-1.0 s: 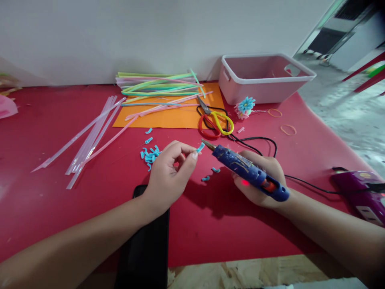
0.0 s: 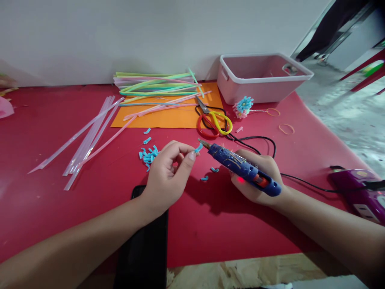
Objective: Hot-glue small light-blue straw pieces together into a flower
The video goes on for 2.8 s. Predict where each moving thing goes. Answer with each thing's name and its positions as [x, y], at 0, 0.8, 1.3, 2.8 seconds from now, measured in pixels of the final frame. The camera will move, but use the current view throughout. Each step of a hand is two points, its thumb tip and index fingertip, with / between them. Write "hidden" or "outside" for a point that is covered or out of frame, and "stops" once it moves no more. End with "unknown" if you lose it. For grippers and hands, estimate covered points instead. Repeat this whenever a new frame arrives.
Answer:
left hand: [194, 153]/[194, 161] [193, 153]/[193, 160] [192, 153]/[192, 160] [160, 153]/[164, 151]
right hand: [233, 175]/[236, 175] [232, 174]/[236, 176] [232, 175]/[237, 176] [235, 168]/[238, 167]

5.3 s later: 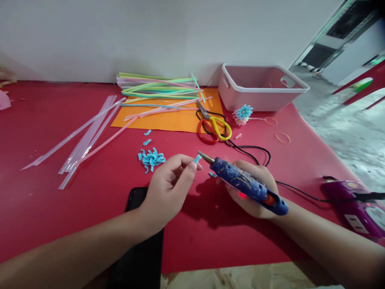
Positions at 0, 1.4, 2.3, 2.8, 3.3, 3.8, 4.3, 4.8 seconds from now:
left hand: [194, 164]/[195, 173] [193, 163]/[201, 167] [193, 163]/[200, 170] stops
right hand: [225, 187]/[226, 182] [228, 189]/[232, 189] stops

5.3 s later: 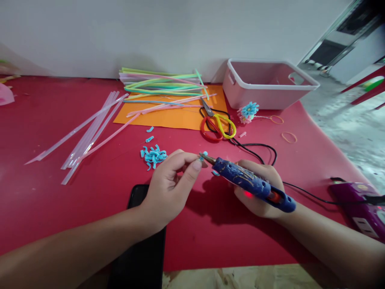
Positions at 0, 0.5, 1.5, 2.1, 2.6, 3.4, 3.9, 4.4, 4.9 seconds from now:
blue hot glue gun: [250, 181] [251, 180] [266, 181] [267, 152] [260, 150] [272, 167] [254, 174] [255, 179] [255, 179]
small light-blue straw piece: [203, 156] [203, 156] [203, 155] [221, 187] [222, 185] [208, 162] [202, 157] stops
left hand: [199, 161]/[204, 169] [199, 161]/[205, 168] [199, 158]/[203, 169] [220, 188]/[210, 195] [218, 180]/[214, 185] [205, 167]/[202, 177] [201, 161]/[199, 166] [204, 161]/[203, 166] [207, 162]/[202, 165]
right hand: [234, 185]/[238, 188] [234, 183]/[236, 185] [233, 185]/[235, 185] [231, 180]/[233, 171] [227, 180]/[230, 167] [235, 177]/[235, 179] [238, 182]/[237, 183] [236, 185]/[238, 184] [236, 186]/[238, 185]

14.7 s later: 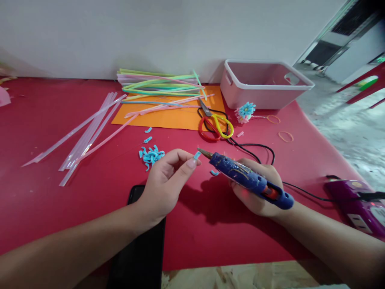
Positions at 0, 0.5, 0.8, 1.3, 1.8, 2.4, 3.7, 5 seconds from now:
blue hot glue gun: [248, 177] [246, 179] [244, 181] [248, 178] [247, 179] [247, 176] [244, 182] [253, 149]
small light-blue straw piece: [197, 155] [197, 157] [197, 156] [198, 155] [197, 156] [197, 153] [199, 153] [221, 185]
left hand: [196, 158]/[194, 168] [195, 160]/[194, 171] [195, 160]/[193, 171] [196, 159]/[197, 169] [195, 159]/[197, 167] [195, 158]/[195, 165] [199, 158]/[201, 162] [218, 188]/[213, 197]
right hand: [233, 183]/[235, 185] [232, 186]/[233, 184] [231, 189]/[233, 188] [233, 183]/[236, 184] [232, 185]/[233, 184] [233, 183]/[234, 183] [231, 189]/[230, 185] [225, 180]/[227, 166]

